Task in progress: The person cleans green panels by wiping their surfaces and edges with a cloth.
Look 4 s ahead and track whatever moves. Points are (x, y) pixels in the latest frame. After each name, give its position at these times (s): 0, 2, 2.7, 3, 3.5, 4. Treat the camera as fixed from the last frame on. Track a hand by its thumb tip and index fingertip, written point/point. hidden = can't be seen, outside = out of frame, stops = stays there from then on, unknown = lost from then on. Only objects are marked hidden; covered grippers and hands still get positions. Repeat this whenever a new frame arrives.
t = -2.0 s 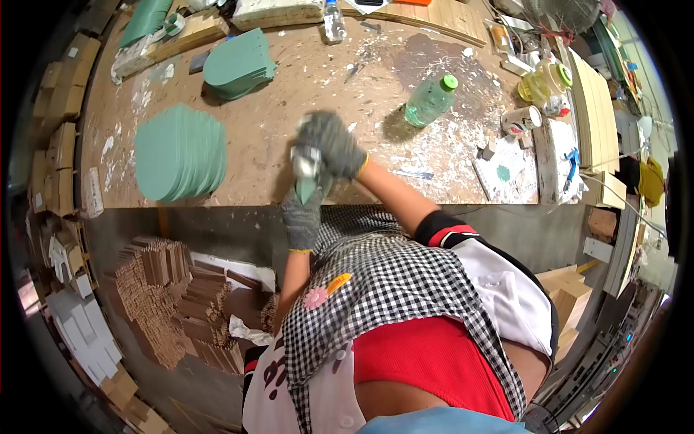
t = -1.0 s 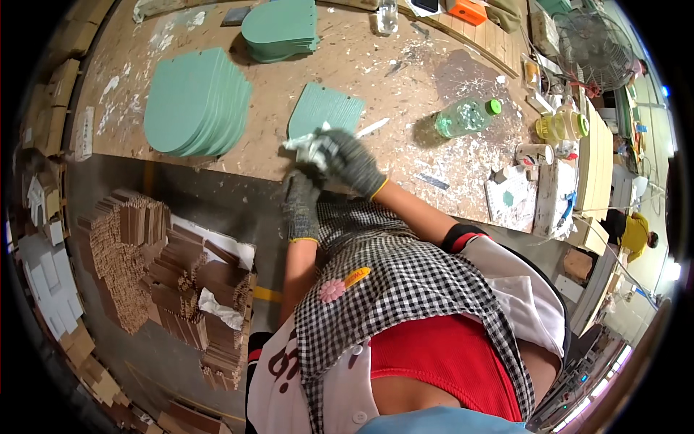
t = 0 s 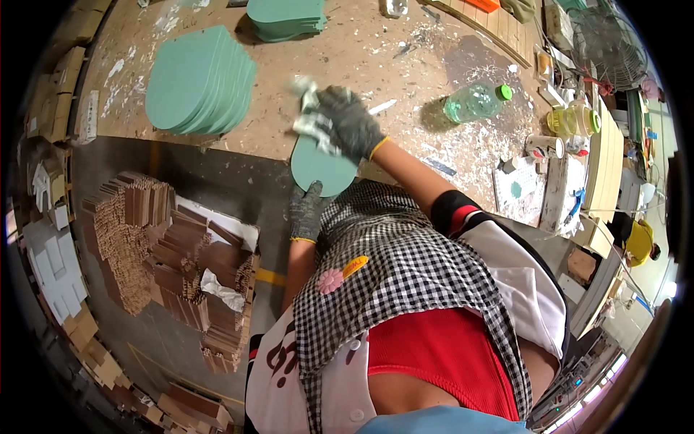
green rounded panel: (324, 158) (328, 133) (345, 125) (336, 133) (338, 142) (332, 139)
white cloth: (312, 116) (408, 116) (350, 169) (411, 115) (414, 126) (414, 126)
small sanding block: (505, 166) (505, 166) (505, 166) (505, 166) (509, 168) (522, 199)
left hand: (317, 184)/(315, 173) (294, 164)/(293, 152) (331, 175)/(325, 157) (314, 157)/(312, 148) (314, 146)/(312, 141) (308, 139)/(308, 138)
right hand: (323, 137)/(312, 113) (427, 121)/(429, 108) (383, 163)/(370, 145) (440, 137)/(447, 123) (518, 172)/(513, 164) (519, 198)/(527, 198)

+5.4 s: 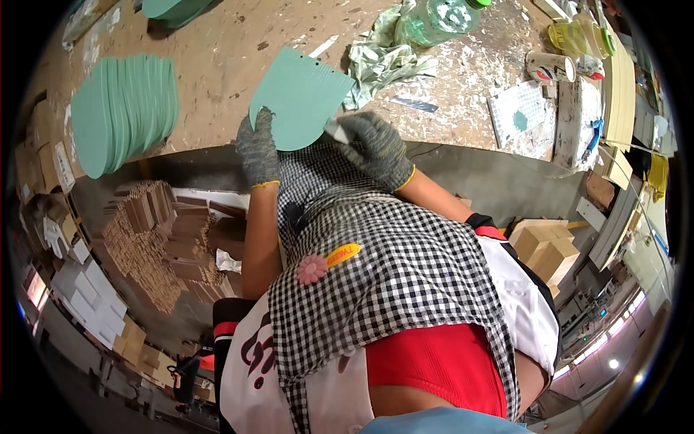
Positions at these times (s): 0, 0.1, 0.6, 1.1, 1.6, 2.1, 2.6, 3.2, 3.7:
green rounded panel: (297, 98) (298, 98) (299, 99) (300, 97) (300, 97) (298, 97) (278, 100) (281, 97) (283, 97)
small sanding block: (336, 131) (333, 145) (329, 135) (329, 149) (324, 141) (353, 94) (346, 91) (320, 133) (321, 129)
left hand: (265, 111)/(266, 116) (264, 111)/(266, 118) (266, 111)/(267, 118) (266, 110)/(267, 117) (267, 110)/(268, 117) (267, 110)/(268, 116) (266, 123)/(262, 118) (277, 123)/(268, 118) (279, 124)/(270, 117)
right hand: (342, 145)/(344, 118) (339, 158)/(338, 131) (337, 144)/(340, 119) (337, 157)/(337, 132) (334, 154)/(331, 129) (352, 108)/(361, 84) (351, 99)/(358, 75) (334, 148)/(328, 120) (333, 138)/(333, 113)

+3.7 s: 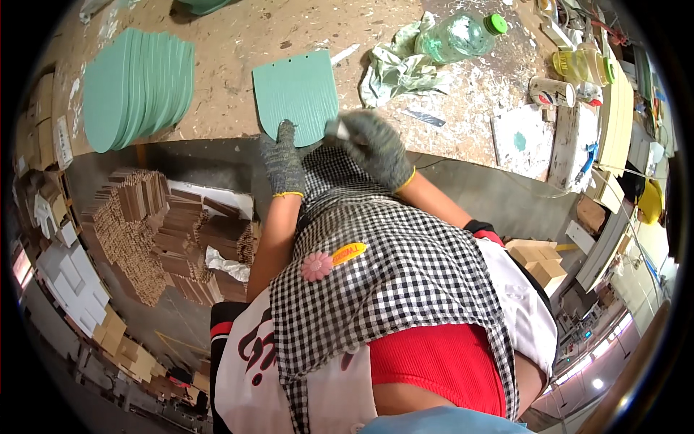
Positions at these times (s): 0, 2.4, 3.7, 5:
green rounded panel: (296, 97) (336, 125) (190, 89) (133, 77)
white cloth: (399, 68) (377, 92) (318, 8) (112, 165)
small sanding block: (337, 129) (522, 142) stops
left hand: (290, 122)/(281, 115) (336, 161)/(322, 131) (123, 145)/(125, 121) (92, 117)/(91, 105)
right hand: (343, 141)/(346, 117) (361, 87)/(377, 66) (308, 16)/(304, 9) (125, 163)/(114, 122)

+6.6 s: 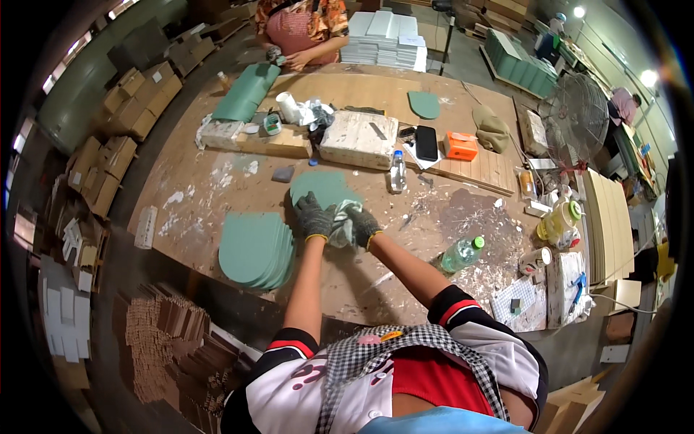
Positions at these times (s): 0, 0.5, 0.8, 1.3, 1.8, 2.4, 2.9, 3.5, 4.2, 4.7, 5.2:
green rounded panel: (318, 191) (365, 272) (369, 271) (367, 272) (369, 281) (371, 292) (372, 297) (370, 296) (372, 293) (363, 289) (363, 289)
white cloth: (344, 222) (413, 265) (346, 278) (332, 282) (393, 254) (371, 308) (385, 285) (380, 299) (385, 330) (429, 302) (422, 299)
left hand: (333, 208)/(307, 192) (354, 285)/(356, 270) (356, 305)/(359, 290) (357, 302)/(354, 288) (344, 282)/(351, 281) (373, 275)/(372, 260) (374, 278)/(377, 262) (372, 275)/(371, 260) (375, 274)/(376, 258) (403, 306)/(401, 293) (402, 293)/(404, 287)
right hand: (348, 206)/(343, 205) (418, 257)/(417, 244) (355, 288)/(361, 274) (344, 288)/(341, 275) (402, 270)/(403, 254) (381, 317)/(387, 310) (390, 290)/(396, 291) (386, 308)/(394, 306) (397, 334)/(402, 332) (446, 307)/(442, 298) (423, 303)/(448, 280)

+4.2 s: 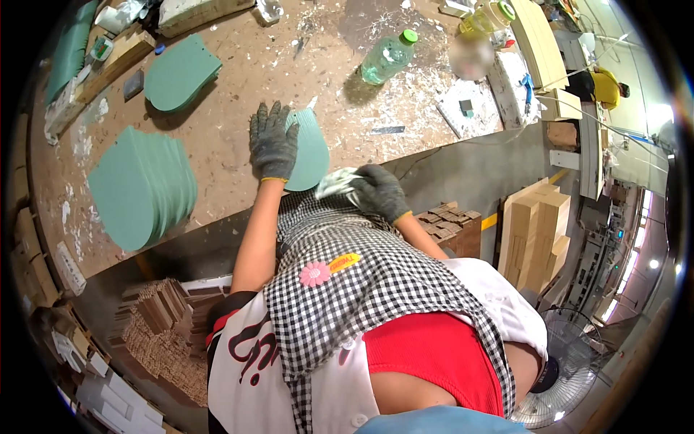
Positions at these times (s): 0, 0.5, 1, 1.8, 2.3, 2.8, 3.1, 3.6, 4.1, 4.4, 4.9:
white cloth: (338, 183) (377, 128) (373, 127) (442, 25) (405, 30) (400, 33) (430, 90) (419, 71) (368, 153) (364, 158) (357, 154)
green plastic bottle with green cap: (387, 59) (387, 59) (387, 59) (387, 59) (387, 57) (383, 57) (404, 63) (390, 67) stops
left hand: (291, 125)/(282, 107) (347, 146)/(335, 132) (340, 130)/(338, 121) (335, 147)/(312, 105) (328, 145)/(315, 110) (326, 144)/(315, 111) (321, 141)/(310, 111) (290, 130)/(278, 110) stops
right hand: (354, 182)/(358, 177) (404, 128)/(392, 118) (377, 132)/(402, 89) (437, 43)/(450, 21) (402, 42)/(406, 28) (392, 39)/(403, 21) (452, 63)/(455, 61) (420, 52)/(435, 44) (325, 162)/(327, 135) (317, 160)/(316, 140) (316, 143)/(317, 125)

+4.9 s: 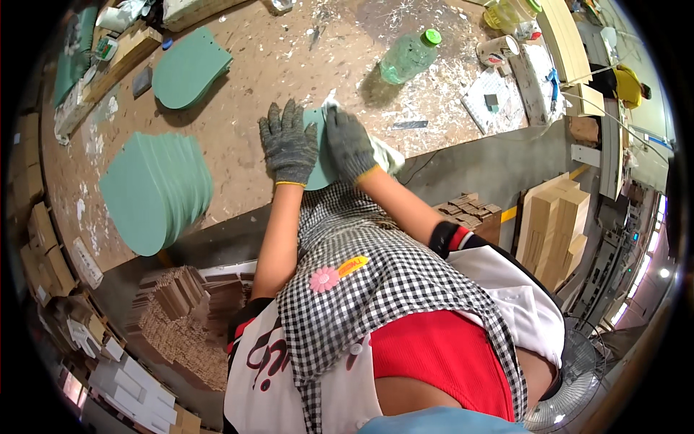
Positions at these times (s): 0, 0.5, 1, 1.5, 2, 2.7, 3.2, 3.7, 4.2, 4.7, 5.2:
green rounded panel: (309, 149) (317, 154) (313, 156) (315, 157) (316, 156) (315, 155) (313, 153) (312, 152) (306, 153) (299, 153) (320, 134)
white cloth: (377, 150) (368, 137) (368, 154) (351, 167) (345, 172) (360, 143) (336, 152) (345, 169) (321, 170) (355, 115) (340, 119)
left hand: (312, 126)/(297, 107) (318, 127)/(306, 110) (316, 127)/(306, 113) (314, 125)/(306, 112) (312, 124)/(305, 111) (307, 133)/(298, 116) (301, 175)/(290, 153) (298, 174)/(287, 154) (283, 199)/(295, 182) (302, 180)/(286, 173) (324, 165)/(307, 149)
right hand: (335, 137)/(335, 119) (348, 128)/(348, 103) (342, 142)/(345, 123) (346, 160)/(353, 141) (348, 179)/(343, 159) (360, 127)/(360, 114) (329, 161)/(322, 141) (340, 165)/(329, 144) (323, 186)/(306, 167) (339, 103)/(338, 85) (318, 89)/(318, 96)

